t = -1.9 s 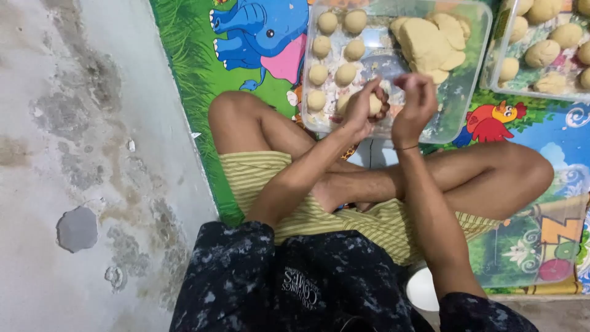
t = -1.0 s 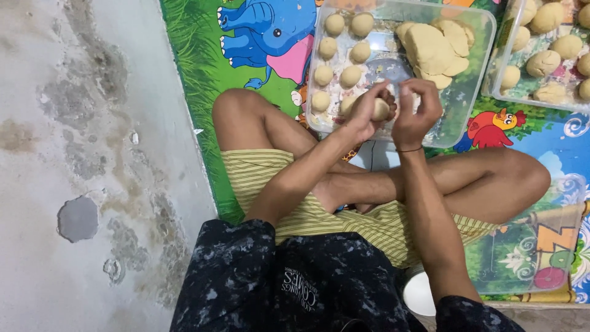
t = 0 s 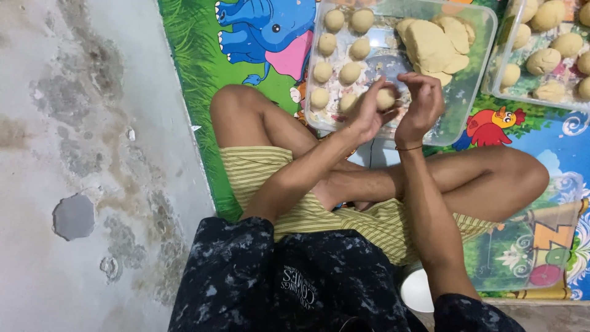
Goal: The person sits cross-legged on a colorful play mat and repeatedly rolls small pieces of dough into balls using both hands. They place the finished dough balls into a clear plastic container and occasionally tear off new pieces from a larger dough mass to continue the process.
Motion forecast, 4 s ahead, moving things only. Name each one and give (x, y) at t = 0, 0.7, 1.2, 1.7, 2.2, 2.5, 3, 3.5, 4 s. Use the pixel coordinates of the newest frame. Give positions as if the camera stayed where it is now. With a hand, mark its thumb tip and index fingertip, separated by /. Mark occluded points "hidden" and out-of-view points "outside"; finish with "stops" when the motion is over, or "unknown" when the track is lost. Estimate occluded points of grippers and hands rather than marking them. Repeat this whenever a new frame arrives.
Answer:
small round dough ball: (385, 99) (404, 104) (398, 112) (380, 115) hidden hidden hidden hidden (375, 100)
left hand: (383, 76)/(393, 87) (374, 63)/(395, 74) (383, 86)/(390, 95) (336, 50)/(388, 46) (359, 50)/(409, 69) (347, 60)/(398, 56) (339, 67)/(387, 70) (367, 74)/(393, 76) (360, 75)/(384, 71)
right hand: (431, 86)/(410, 80) (411, 72)/(409, 96) (387, 87)/(381, 85) (370, 97)/(364, 85) (369, 92)/(366, 76) (346, 106)/(347, 88) (378, 93)/(373, 77) (359, 102)/(357, 83) (378, 99)/(377, 73)

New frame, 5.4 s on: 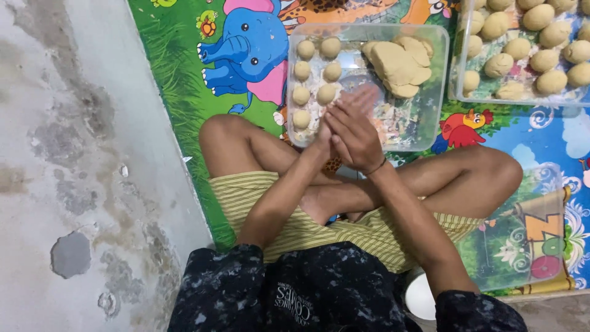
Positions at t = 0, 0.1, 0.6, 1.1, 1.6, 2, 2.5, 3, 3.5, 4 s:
small round dough ball: hidden hidden hidden (351, 119) (349, 121) (347, 122) (345, 125) (343, 124) stops
left hand: (341, 100)/(363, 94) (350, 113)/(364, 110) (335, 92)/(351, 96) (341, 99)/(356, 98) (332, 86)/(363, 87) (326, 91)/(359, 85) (307, 89)/(354, 87) (310, 89)/(344, 77) (323, 91)/(365, 86) (303, 85)/(344, 68)
right hand: (331, 137)/(323, 116) (346, 111)/(346, 105) (335, 135)/(326, 113) (358, 107)/(351, 89) (321, 146)/(317, 122) (323, 145)/(316, 121) (352, 117)/(342, 99) (324, 149)/(317, 130) (333, 124)/(330, 108) (340, 121)/(330, 112)

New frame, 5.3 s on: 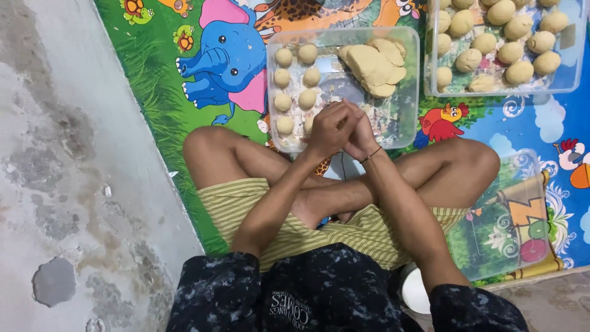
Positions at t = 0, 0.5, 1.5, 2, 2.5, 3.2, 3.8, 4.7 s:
left hand: (360, 113)/(355, 128) (326, 99)/(344, 106) (326, 102)/(341, 107) (314, 90)/(332, 109) (321, 101)/(338, 106) (318, 95)/(335, 103) (320, 97)/(335, 108) (327, 100)/(351, 105)
right hand: (348, 101)/(337, 110) (349, 105)/(341, 110) (366, 98)/(345, 105) (348, 97)/(335, 105) (360, 99)/(345, 101) (350, 99)/(342, 110) (369, 93)/(354, 94) (377, 91)/(356, 96)

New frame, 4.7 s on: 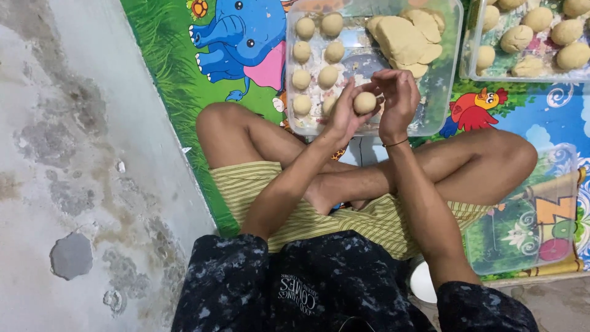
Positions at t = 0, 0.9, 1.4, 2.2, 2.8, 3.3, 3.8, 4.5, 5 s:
large dough mass: (407, 41) (407, 41) (407, 41) (407, 41) (407, 41) (407, 41) (405, 39) (401, 36) (392, 34)
left hand: (350, 79)/(375, 86) (345, 74)/(352, 63) (314, 59)/(319, 51) (316, 68)/(318, 56) (303, 58)/(311, 54) (322, 57)/(325, 53) (318, 58)/(323, 55) (368, 99)/(372, 95) (404, 146)/(411, 144)
right hand: (408, 73)/(384, 77) (354, 102)/(357, 80) (355, 115)/(352, 97) (360, 115)/(364, 92) (423, 59)/(434, 49) (423, 65)/(429, 57) (418, 49)/(437, 27) (399, 62)/(414, 40) (388, 42)/(397, 28)

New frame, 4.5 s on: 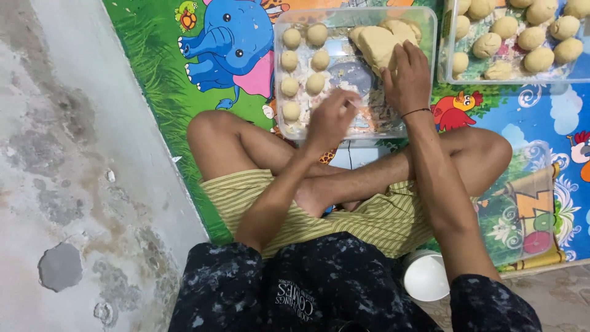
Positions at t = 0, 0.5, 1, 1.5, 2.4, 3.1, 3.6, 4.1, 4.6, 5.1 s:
large dough mass: (383, 44) (375, 42) (378, 52) (375, 52) (374, 52) (378, 53) (384, 52) (386, 55) (388, 57) (391, 60)
left hand: (356, 103)/(359, 99) (392, 147)/(399, 145) (389, 145)/(395, 142) (388, 144)/(394, 142) (388, 143)/(394, 142) (388, 142)/(393, 141) (388, 142)/(394, 141) (387, 143)/(394, 141) (367, 144)/(389, 142) (367, 142)/(388, 141)
right hand: (383, 68)/(396, 48) (371, 50)/(379, 37) (373, 50)/(380, 30) (371, 49)/(369, 19) (368, 49)/(372, 30) (367, 48)/(366, 33) (384, 42)/(385, 32) (396, 52)/(388, 45) (399, 50)/(385, 41) (410, 61)/(398, 59)

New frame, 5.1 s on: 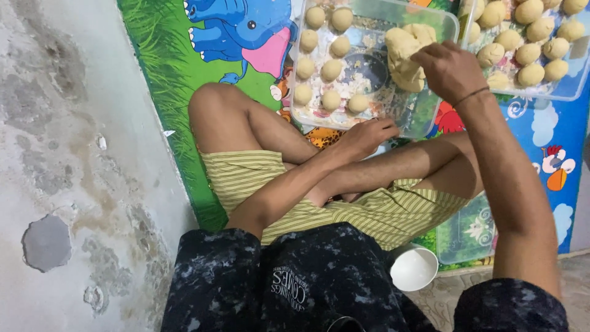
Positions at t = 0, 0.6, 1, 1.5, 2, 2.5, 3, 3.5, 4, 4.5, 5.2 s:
large dough mass: (407, 56) (413, 55) (422, 65) (417, 63) (416, 58) (409, 56) (419, 60) (413, 52) stops
small irregular dough piece: hidden hidden hidden hidden hidden hidden (483, 72) (387, 85) (391, 78) (398, 74) (396, 72)
left hand: (374, 135)/(395, 136) (404, 105)/(410, 100) (387, 64)/(412, 53) (391, 65)/(399, 55) (398, 82)/(407, 52) (392, 78)/(407, 53) (403, 64)/(409, 43) (389, 86)/(383, 72) (389, 65)/(379, 44) (393, 81)/(389, 52) (395, 80)/(394, 62)
right hand: (426, 59)/(414, 56) (434, 61)/(428, 58) (440, 70)/(435, 65) (445, 74)/(435, 73) (429, 76)/(434, 46) (424, 70)/(415, 58) (487, 84)/(497, 64) (391, 84)/(392, 81) (390, 93)/(395, 73) (391, 84)/(404, 63) (395, 80)/(392, 78)

